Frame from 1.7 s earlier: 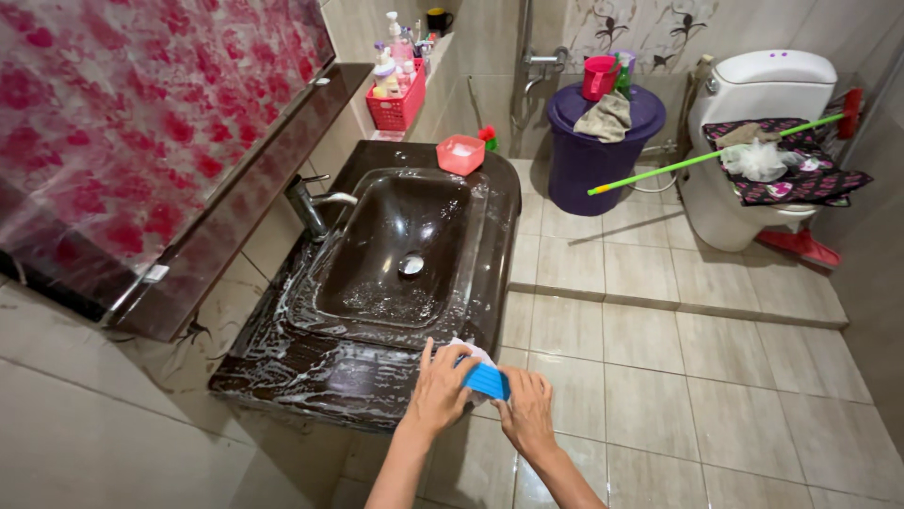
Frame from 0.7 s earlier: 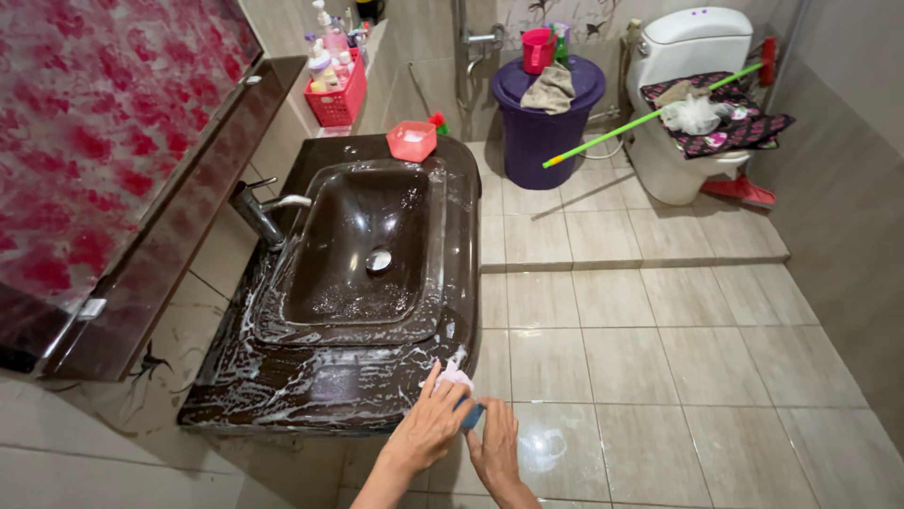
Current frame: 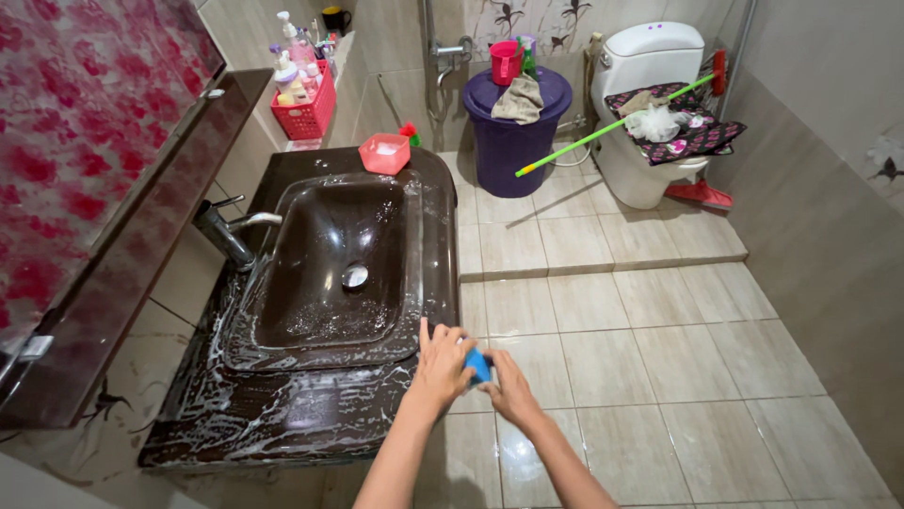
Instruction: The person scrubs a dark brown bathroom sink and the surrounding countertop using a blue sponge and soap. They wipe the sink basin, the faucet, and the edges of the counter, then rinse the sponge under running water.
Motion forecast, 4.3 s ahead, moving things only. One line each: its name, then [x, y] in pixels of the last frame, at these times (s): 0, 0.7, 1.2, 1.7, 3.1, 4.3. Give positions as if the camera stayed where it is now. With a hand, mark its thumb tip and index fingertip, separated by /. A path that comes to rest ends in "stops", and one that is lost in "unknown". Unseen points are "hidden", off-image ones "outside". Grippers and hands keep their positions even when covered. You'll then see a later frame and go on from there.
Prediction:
blue scrubber with pale pink underside: [477, 366] [475, 380] [482, 342] [485, 363] [487, 337] [444, 319]
left hand: [473, 371]/[475, 344] [472, 387]/[479, 362] [477, 350]/[485, 325] [488, 373]/[497, 351] [490, 331]/[492, 308] [429, 327]/[427, 298]
right hand: [480, 386]/[484, 354] [476, 403]/[482, 371] [484, 361]/[487, 329] [488, 386]/[489, 356] [485, 355]/[483, 324] [464, 334]/[456, 302]

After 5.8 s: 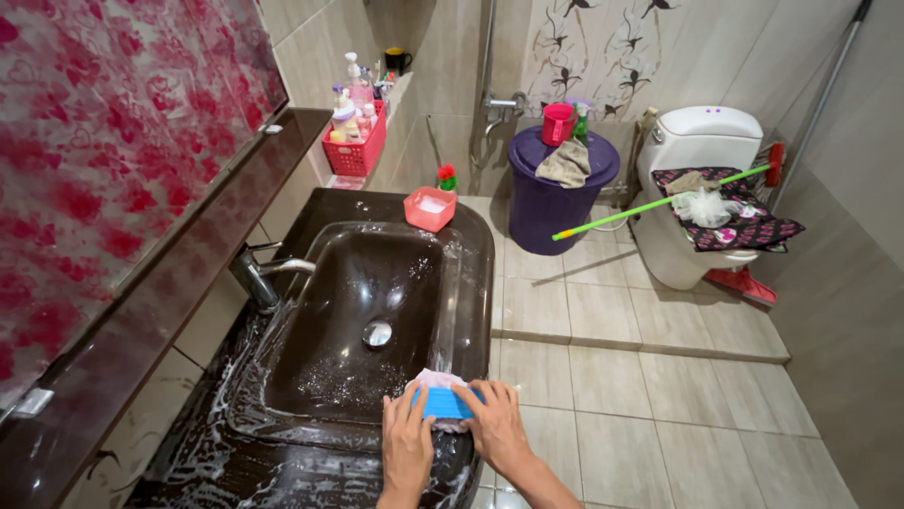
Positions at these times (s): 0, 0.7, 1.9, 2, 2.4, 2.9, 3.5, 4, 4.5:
blue scrubber with pale pink underside: [445, 403] [447, 344] [446, 333] [447, 337] [460, 380] [466, 376] [462, 328] [459, 369] [465, 319]
left hand: [429, 417]/[423, 388] [435, 357]/[425, 331] [441, 349]/[426, 325] [442, 351]/[426, 329] [461, 391]/[438, 382] [467, 397]/[448, 375] [452, 343]/[445, 320] [450, 387]/[441, 359] [453, 331]/[446, 310]
right hand: [471, 422]/[455, 387] [468, 360]/[453, 329] [469, 340]/[447, 317] [469, 342]/[444, 321] [482, 368]/[452, 361] [492, 371]/[465, 356] [484, 338]/[466, 314] [485, 378]/[468, 349] [485, 329]/[470, 303]

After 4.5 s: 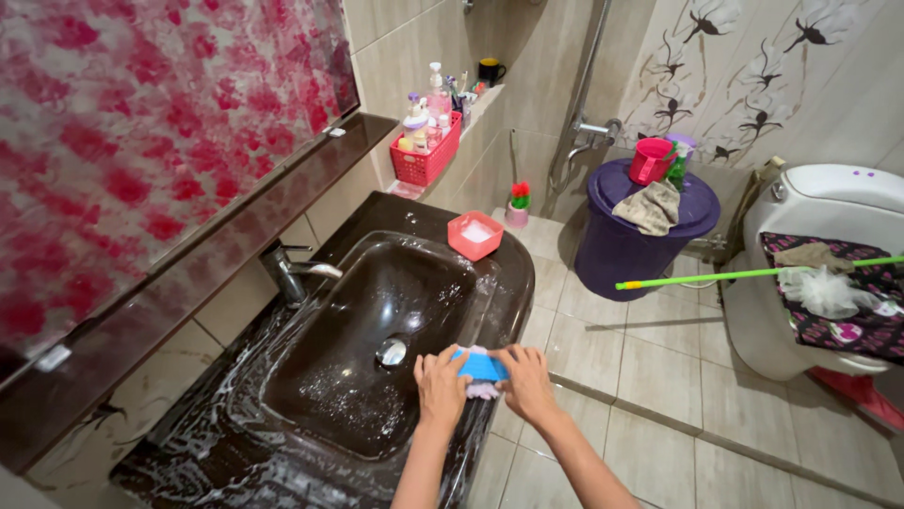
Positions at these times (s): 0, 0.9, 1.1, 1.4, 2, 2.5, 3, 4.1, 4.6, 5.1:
blue scrubber with pale pink underside: [482, 369] [469, 392] [480, 358] [488, 339] [472, 382] [478, 359] [478, 341] [479, 345] [480, 360] [494, 319]
left hand: [466, 378]/[464, 353] [455, 410]/[453, 381] [466, 370]/[466, 345] [474, 351]/[473, 328] [463, 403]/[455, 376] [452, 335]/[449, 328] [443, 331]/[441, 328] [467, 351]/[461, 332] [467, 370]/[458, 348] [483, 327]/[478, 306]
right hand: [501, 386]/[490, 354] [494, 406]/[481, 375] [501, 376]/[490, 343] [510, 355]/[497, 324] [501, 390]/[479, 364] [498, 360]/[485, 345] [494, 334]/[490, 321] [493, 364]/[484, 337] [495, 380]/[480, 351] [508, 337]/[499, 310]

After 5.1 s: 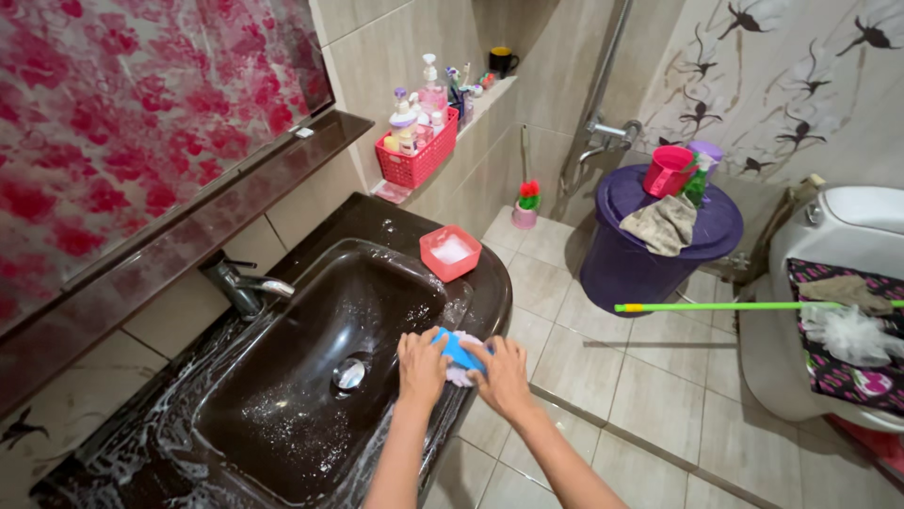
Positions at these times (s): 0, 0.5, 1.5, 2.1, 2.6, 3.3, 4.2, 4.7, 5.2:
blue scrubber with pale pink underside: [459, 353] [441, 403] [467, 351] [454, 380] [454, 390] [431, 463] [456, 466] [468, 468] outside
left hand: [447, 359]/[445, 336] [428, 415]/[421, 384] [454, 358]/[451, 336] [443, 388]/[435, 364] [442, 397]/[444, 367] [414, 468]/[427, 435] outside [463, 482]/[475, 462] outside/[456, 497]
right hand: [471, 376]/[463, 345] [450, 428]/[441, 394] [481, 372]/[471, 340] [473, 399]/[459, 367] [472, 412]/[462, 380] [440, 493]/[444, 450] outside/[464, 508] [460, 488]/[479, 453] outside/[467, 492]

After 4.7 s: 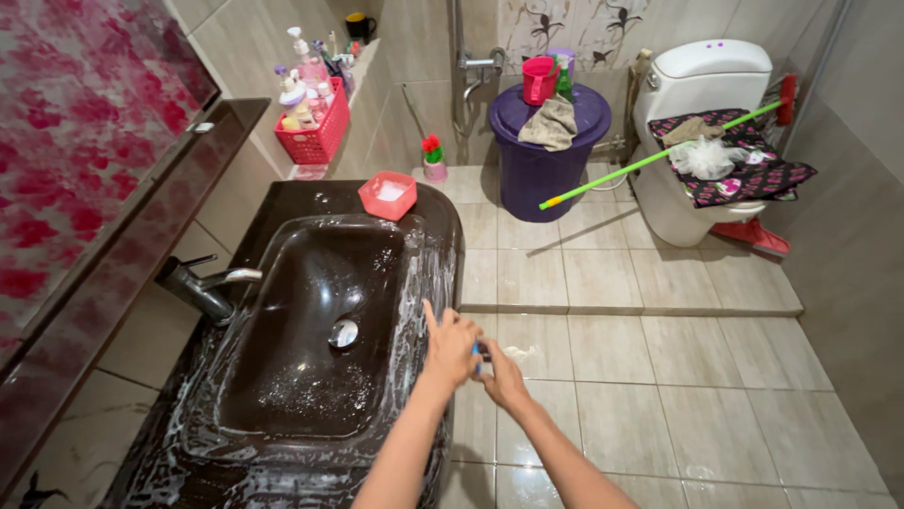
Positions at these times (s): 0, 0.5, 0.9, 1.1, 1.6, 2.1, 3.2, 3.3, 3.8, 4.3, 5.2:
blue scrubber with pale pink underside: [476, 351] [471, 381] [483, 386] [485, 382] [454, 356] [485, 357] hidden hidden [458, 325] [476, 331] [467, 314]
left hand: [476, 357]/[479, 337] [474, 396]/[475, 360] [484, 393]/[491, 370] [487, 393]/[494, 372] [445, 367]/[443, 329] [483, 365]/[492, 340] [481, 357]/[486, 328] [482, 360]/[486, 331] [448, 332]/[445, 301] [483, 346]/[489, 319] [463, 320]/[462, 289]
right hand: [475, 375]/[479, 341] [477, 403]/[483, 366] [484, 409]/[488, 376] [484, 408]/[487, 376] [471, 378]/[466, 340] [480, 378]/[483, 350] [478, 367]/[479, 336] [479, 369]/[478, 337] [473, 346]/[470, 310] [478, 358]/[479, 325] [475, 332]/[470, 301]

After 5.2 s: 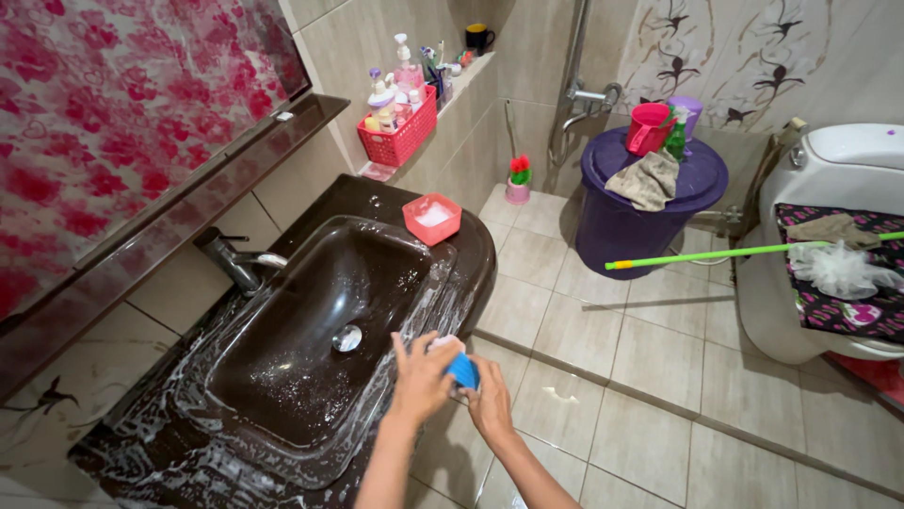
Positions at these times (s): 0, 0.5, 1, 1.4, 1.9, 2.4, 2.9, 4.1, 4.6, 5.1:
blue scrubber with pale pink underside: [460, 369] [465, 370] [453, 352] [462, 358] [451, 348] [470, 348] [470, 344] [472, 340] [466, 328] [476, 332]
left hand: [450, 375]/[459, 344] [455, 376]/[461, 344] [451, 376]/[452, 342] [470, 390]/[481, 357] [435, 359]/[436, 331] [477, 384]/[486, 353] [473, 379]/[482, 349] [482, 371]/[487, 345] [453, 341]/[456, 318] [488, 357]/[494, 338]
right hand: [466, 388]/[470, 354] [469, 389]/[477, 352] [465, 394]/[472, 348] [465, 388]/[483, 361] [470, 397]/[468, 347] [466, 391]/[488, 365] [469, 390]/[488, 360] [471, 374]/[492, 356] [475, 383]/[480, 334] [477, 366]/[493, 352]

